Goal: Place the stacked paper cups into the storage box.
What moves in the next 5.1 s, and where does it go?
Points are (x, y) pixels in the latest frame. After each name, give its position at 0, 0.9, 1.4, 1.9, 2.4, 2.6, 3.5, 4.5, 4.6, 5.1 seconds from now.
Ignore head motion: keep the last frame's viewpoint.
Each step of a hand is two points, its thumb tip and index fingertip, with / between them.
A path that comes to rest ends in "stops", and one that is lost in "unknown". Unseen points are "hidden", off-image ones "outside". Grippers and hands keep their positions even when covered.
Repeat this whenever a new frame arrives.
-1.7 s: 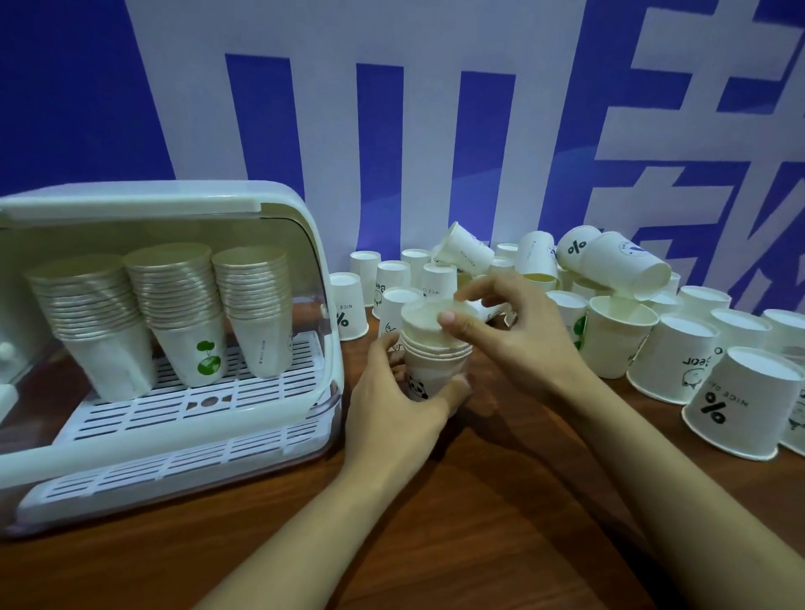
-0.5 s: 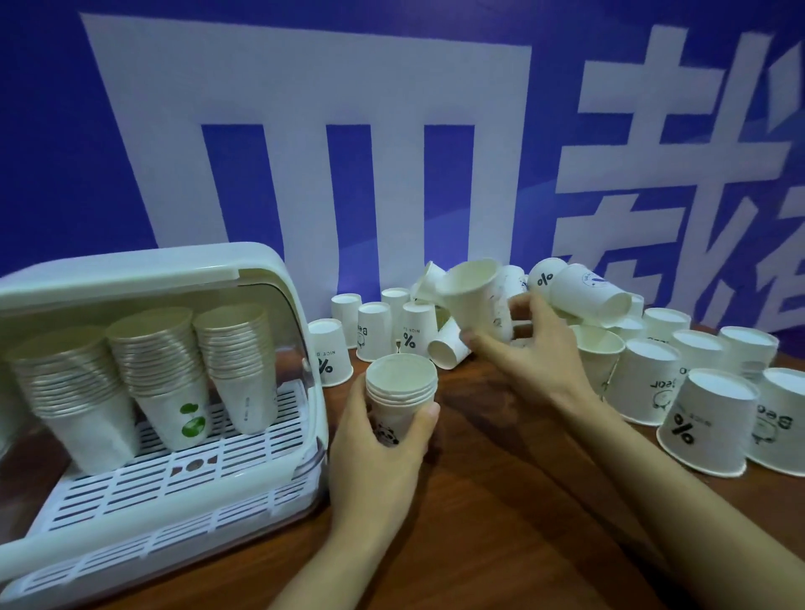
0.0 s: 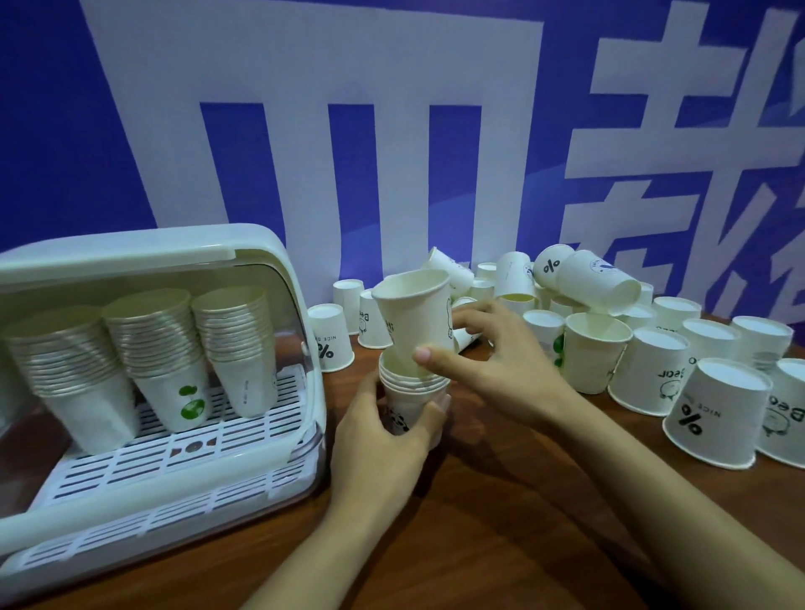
stack of paper cups with panda print: (414, 400) (413, 399) (417, 390) (418, 390) (420, 391) (419, 398) (425, 392) (430, 392) (432, 396) (429, 388)
white paper cup with dark print: (416, 319) (414, 358) hidden hidden hidden hidden hidden hidden hidden hidden
paper cup with green leaf print: (545, 335) (545, 335) (545, 335) (502, 369) (435, 301) (389, 332) hidden hidden hidden hidden
paper cup with HELLO smiley: (594, 352) (594, 352) (594, 352) (594, 352) (594, 352) (594, 352) (594, 352) (469, 287) (452, 303) (429, 346)
left hand: (452, 394)/(406, 353) (450, 395)/(397, 353) (445, 393)/(398, 357) (446, 394)/(397, 350) (451, 397)/(401, 357) (449, 393)/(398, 350) (457, 398)/(410, 356) (461, 398)/(408, 346) (464, 400)/(414, 348) (465, 404)/(410, 356)
right hand: (423, 354)/(430, 332) (420, 352)/(426, 338) (536, 359)/(551, 290) (501, 359)/(512, 310) (447, 299)/(468, 300) (418, 333)/(434, 342) (457, 328)/(462, 322) (476, 277)/(506, 248) (458, 294)/(485, 263) (433, 343)/(448, 302)

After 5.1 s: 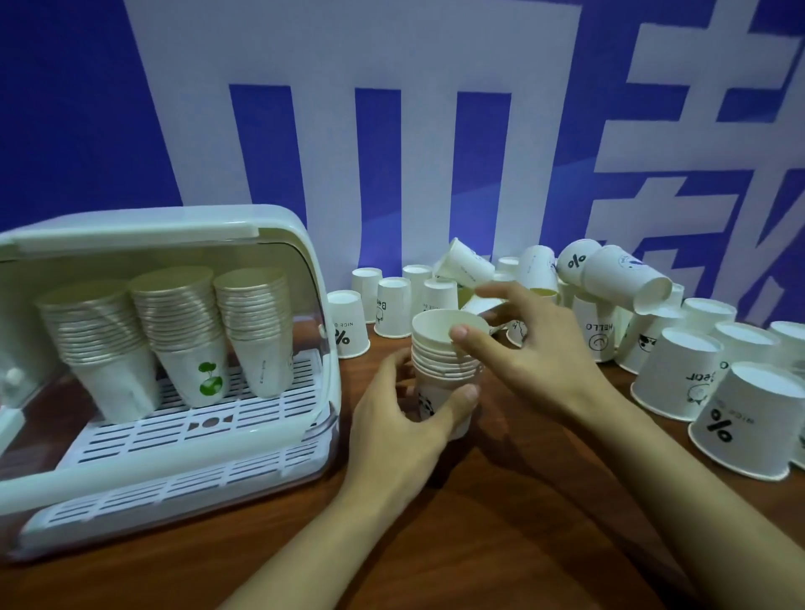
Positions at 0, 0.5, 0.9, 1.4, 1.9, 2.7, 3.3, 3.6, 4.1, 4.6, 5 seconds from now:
second paper cup with HELLO smiley: (483, 309) (483, 309) (492, 320) (485, 323) (498, 269) (444, 311) hidden hidden hidden hidden hidden
paper cup with bear print: (521, 327) (521, 327) (521, 327) (521, 327) (521, 327) (521, 327) (521, 327) (521, 327) (550, 311) (550, 319) (558, 335)
left hand: (483, 392)/(428, 343) (464, 377)/(419, 332) (471, 375)/(426, 328) (467, 372)/(417, 328) (467, 376)/(429, 332) (472, 378)/(422, 331) (470, 377)/(421, 333) (471, 379)/(423, 333) (470, 384)/(429, 338) (466, 385)/(427, 333) (468, 384)/(435, 341)
right hand: (453, 329)/(469, 289) (488, 325)/(465, 320) (479, 332)/(487, 302) (479, 353)/(516, 333) (452, 323)/(479, 281) (477, 310)/(480, 269) (507, 301)/(487, 298) (499, 356)/(517, 302) (507, 363)/(520, 361) (516, 341)/(549, 316) (524, 331)/(553, 342)

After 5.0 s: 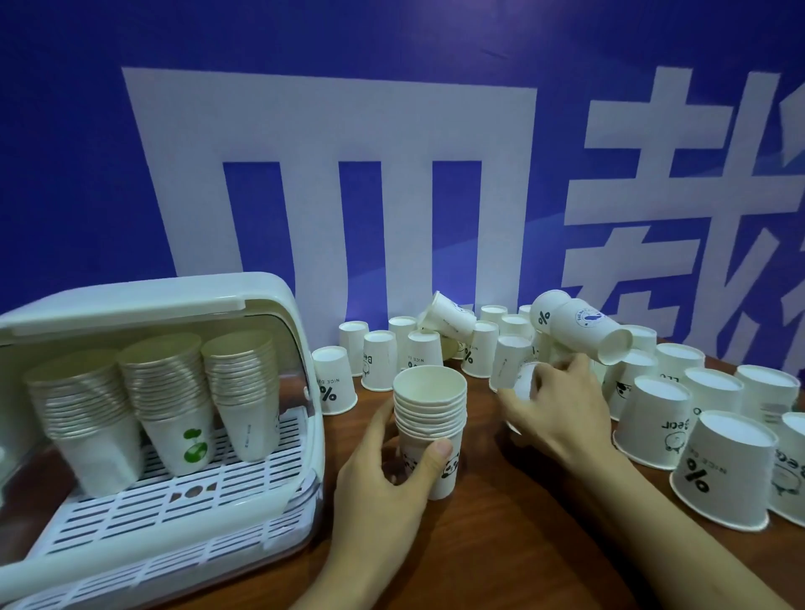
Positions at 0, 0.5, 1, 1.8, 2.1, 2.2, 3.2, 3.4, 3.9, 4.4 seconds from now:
paper cup with bear print: (531, 394) (508, 385) (419, 359) hidden hidden hidden hidden hidden hidden hidden
white paper cup with blue mark: (511, 361) (511, 361) (511, 361) (511, 361) (505, 358) (502, 370) hidden (383, 407) hidden hidden
paper cup with blue logo: (590, 331) (590, 331) (590, 331) (590, 331) (590, 331) (590, 331) (590, 331) (590, 331) (585, 328) (514, 306)
left hand: (448, 445)/(415, 402) (450, 444)/(410, 394) (456, 452)/(402, 400) (455, 453)/(419, 421) (452, 457)/(420, 424) (452, 458)/(421, 426) (454, 452)/(422, 410) (456, 452)/(420, 408) (454, 452)/(428, 422) (456, 453)/(419, 409)
right hand: (503, 385)/(533, 394) (503, 388)/(527, 423) (444, 379)/(450, 362) (495, 372)/(500, 349) (484, 379)/(511, 331) (489, 369)/(524, 335) (438, 365)/(451, 327) (440, 356)/(440, 361) (570, 352)/(632, 306) (539, 290)/(547, 331)

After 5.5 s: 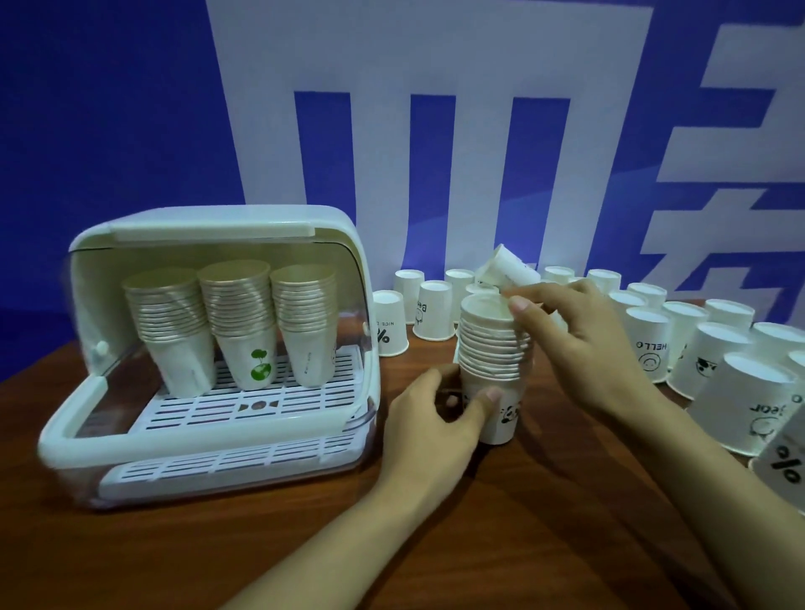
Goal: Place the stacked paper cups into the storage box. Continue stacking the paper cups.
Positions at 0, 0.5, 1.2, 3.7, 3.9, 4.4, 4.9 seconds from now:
stack of paper cups with panda print: (494, 370) (473, 362) (477, 374) (483, 386) (480, 381) (485, 370) (198, 288)
paper cup with percent sign: (631, 273) (631, 273) (536, 312) (463, 294) (478, 310) (492, 323) hidden
left hand: (497, 387)/(471, 364) (490, 372)/(458, 346) (496, 384)/(461, 353) (517, 419)/(478, 392) (518, 412)/(471, 385) (510, 417)/(470, 388) (266, 334)/(195, 279)
right hand: (518, 300)/(496, 307) (572, 289)/(543, 292) (531, 322)/(550, 324) (418, 293)/(452, 258) (452, 333)/(481, 284) (485, 324)/(486, 293) (498, 324)/(478, 300)

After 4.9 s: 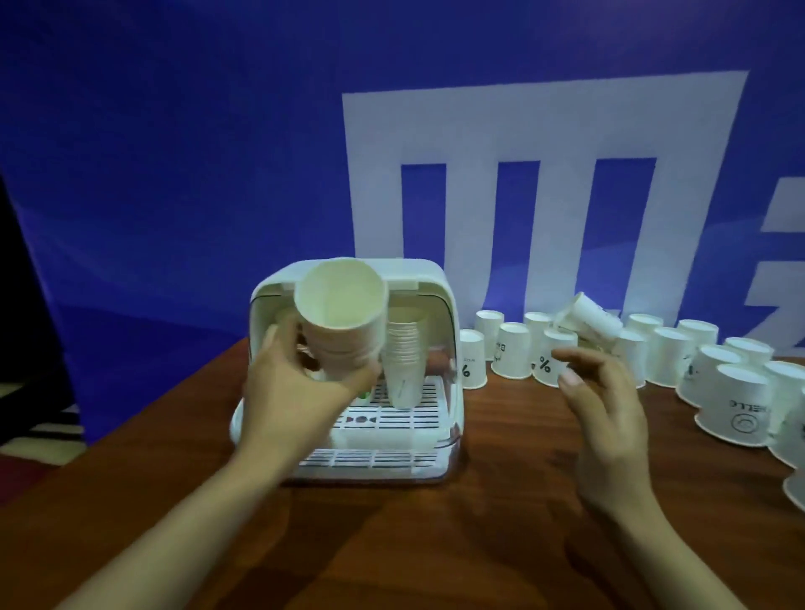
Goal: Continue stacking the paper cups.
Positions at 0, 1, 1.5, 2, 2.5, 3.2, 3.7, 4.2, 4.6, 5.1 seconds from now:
stack of paper cups with panda print: (342, 330) (291, 366) (293, 372) stops
second paper cup with percent sign: (472, 358) (472, 358) (472, 358) (472, 358) (487, 362) (509, 367) (574, 428) (570, 421) (568, 420) (560, 429)
paper cup with Bear lettering: (512, 350) (512, 350) (512, 350) (512, 350) (512, 350) (512, 350) (522, 342) (535, 333) (546, 325) (557, 360)
left hand: (384, 366)/(342, 324) (305, 387)/(265, 387) (330, 382)/(293, 347) (524, 373)/(528, 346) (491, 379)/(505, 335) (498, 353)/(503, 340) (562, 348)/(568, 339) (525, 357)/(520, 329) (559, 327)/(539, 306) (582, 355)/(564, 313)
right hand: (567, 375)/(551, 352) (497, 414)/(500, 416) (487, 417)/(487, 418) (577, 418)/(562, 414) (576, 413)/(564, 415) (575, 416)/(576, 410) (538, 429)/(578, 402) (539, 425)/(577, 405) (539, 424)/(575, 402) (535, 435)/(575, 413)

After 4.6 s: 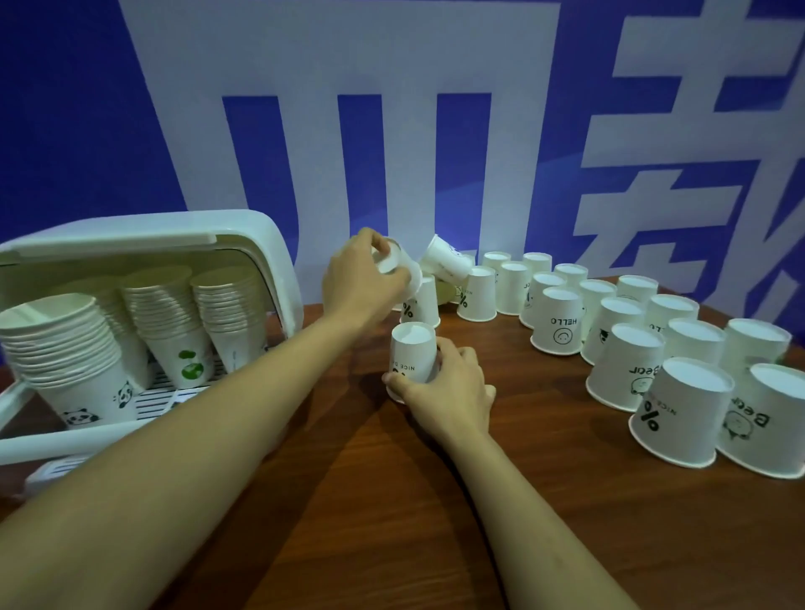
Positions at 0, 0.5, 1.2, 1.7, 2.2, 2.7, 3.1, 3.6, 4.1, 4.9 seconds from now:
paper cup with Bear lettering: (396, 269) (400, 303) (382, 359) (375, 362) (381, 363) (405, 368) (373, 362) (390, 365) (381, 367) (378, 383)
third paper cup with percent sign: (423, 302) (423, 302) (423, 302) (423, 302) (422, 305) (454, 302) (449, 300) (398, 272) (349, 299) (382, 330)
left hand: (403, 269)/(384, 249) (416, 293)/(401, 253) (397, 370)/(362, 326) (392, 376)/(347, 334) (400, 392)/(355, 340) (409, 406)/(384, 314) (365, 364)/(354, 315) (402, 382)/(359, 302) (399, 367)/(354, 315) (394, 378)/(360, 314)
right hand: (388, 368)/(425, 341) (385, 379)/(422, 351) (378, 396)/(420, 326) (433, 325)/(427, 278) (413, 311)/(431, 298) (459, 285)/(474, 281) (469, 270)/(464, 293) (396, 305)/(409, 280) (395, 329)/(408, 329) (360, 340)/(385, 295)

